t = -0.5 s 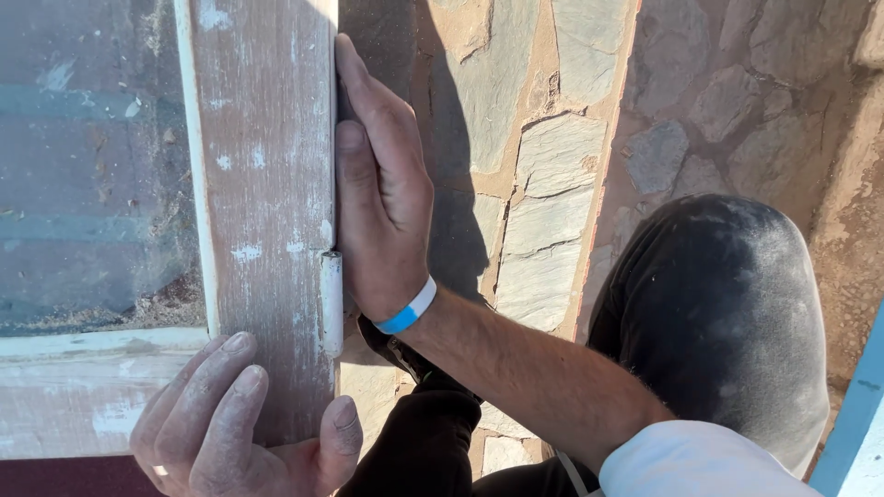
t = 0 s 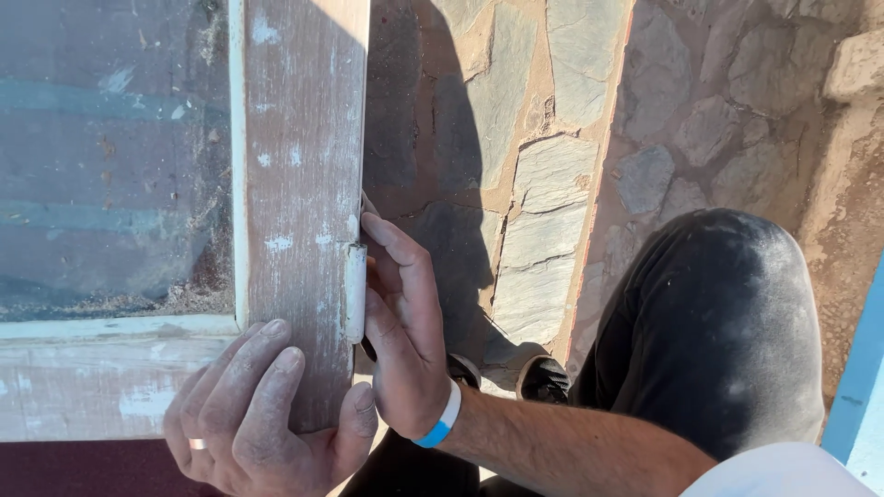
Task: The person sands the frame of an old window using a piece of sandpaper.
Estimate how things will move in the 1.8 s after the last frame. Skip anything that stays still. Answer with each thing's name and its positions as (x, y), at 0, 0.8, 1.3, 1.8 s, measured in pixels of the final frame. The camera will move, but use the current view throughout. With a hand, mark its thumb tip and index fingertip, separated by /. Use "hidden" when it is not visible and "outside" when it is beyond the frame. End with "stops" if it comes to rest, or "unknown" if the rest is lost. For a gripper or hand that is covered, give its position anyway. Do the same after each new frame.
piece of sandpaper: (367, 221) (370, 69) (375, 62) outside
left hand: (356, 374)/(288, 355) (359, 387)/(293, 363) outside/(327, 398) (278, 411)/(272, 376)
right hand: (375, 286)/(368, 216) (430, 135)/(371, 47) (379, 52)/outside (342, 3)/(330, 19)

